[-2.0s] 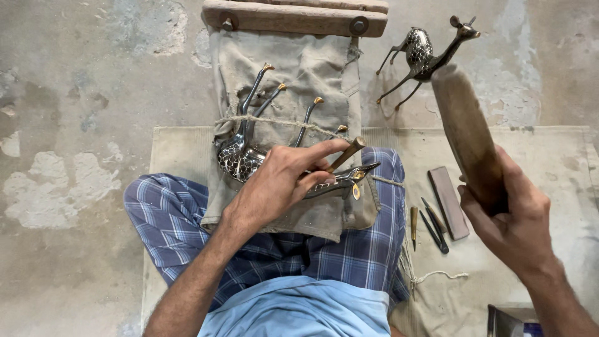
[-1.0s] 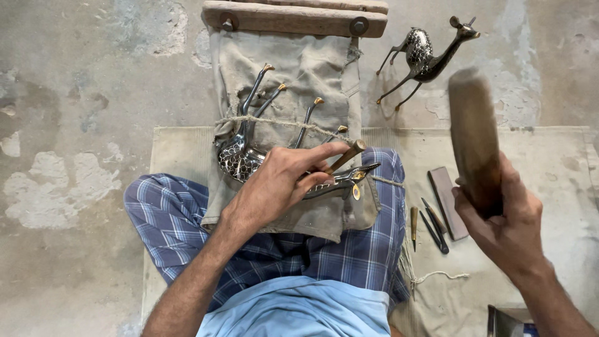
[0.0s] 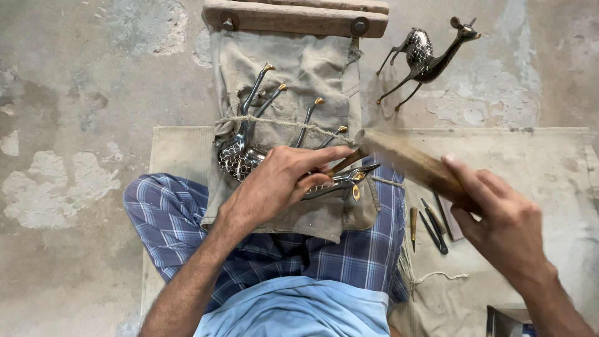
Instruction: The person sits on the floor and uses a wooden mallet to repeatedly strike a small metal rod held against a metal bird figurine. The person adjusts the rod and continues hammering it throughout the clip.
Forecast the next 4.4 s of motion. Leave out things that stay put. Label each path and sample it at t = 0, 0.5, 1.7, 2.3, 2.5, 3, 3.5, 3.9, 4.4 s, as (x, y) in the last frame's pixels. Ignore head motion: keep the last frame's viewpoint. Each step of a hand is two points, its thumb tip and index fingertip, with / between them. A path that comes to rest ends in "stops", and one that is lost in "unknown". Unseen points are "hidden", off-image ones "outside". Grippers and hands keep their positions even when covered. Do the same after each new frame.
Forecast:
wooden mallet stick: (421, 169) (419, 170) (446, 145) (429, 154) (474, 125) (448, 131) (426, 151) (411, 159) (417, 158)
right hand: (455, 201)/(464, 158) (454, 202)/(459, 164) (456, 190)/(479, 142) (450, 195)/(466, 149) (450, 197)/(463, 157) (445, 186)/(475, 141) (439, 185)/(453, 147) (438, 192)/(448, 151) (438, 192)/(449, 151)

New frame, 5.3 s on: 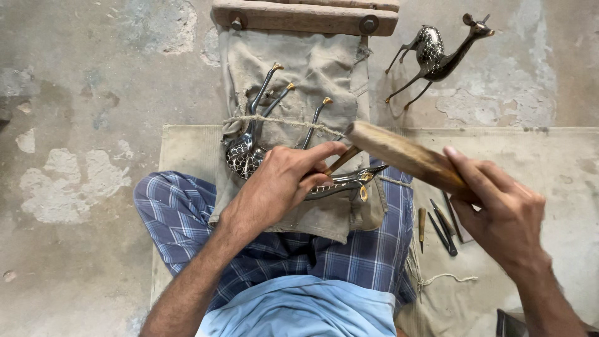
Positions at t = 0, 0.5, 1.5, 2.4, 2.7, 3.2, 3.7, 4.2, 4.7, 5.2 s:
wooden mallet stick: (415, 162) (419, 166) (421, 161) (480, 140) (442, 154) (420, 167) (414, 165) (422, 161) (431, 158) (418, 160)
right hand: (449, 193)/(460, 152) (445, 196)/(451, 158) (449, 197)/(455, 164) (439, 195)/(449, 168) (433, 201)/(442, 171) (434, 200)/(445, 169) (436, 200)/(444, 171) (433, 197)/(446, 170) (432, 195)/(443, 168) (435, 195)/(444, 165)

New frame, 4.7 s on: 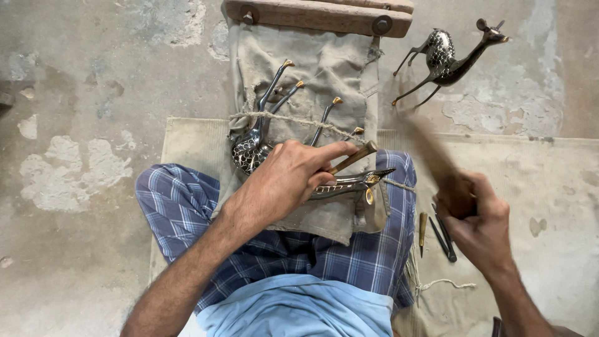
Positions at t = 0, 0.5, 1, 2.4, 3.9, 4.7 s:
wooden mallet stick: (437, 164) (423, 166) (422, 174) (482, 155) (423, 175) (428, 168)
right hand: (436, 201)/(449, 174) (439, 201)/(450, 172) (437, 206)/(449, 174) (438, 205)/(456, 172) (430, 216)/(441, 187) (446, 203)/(459, 165)

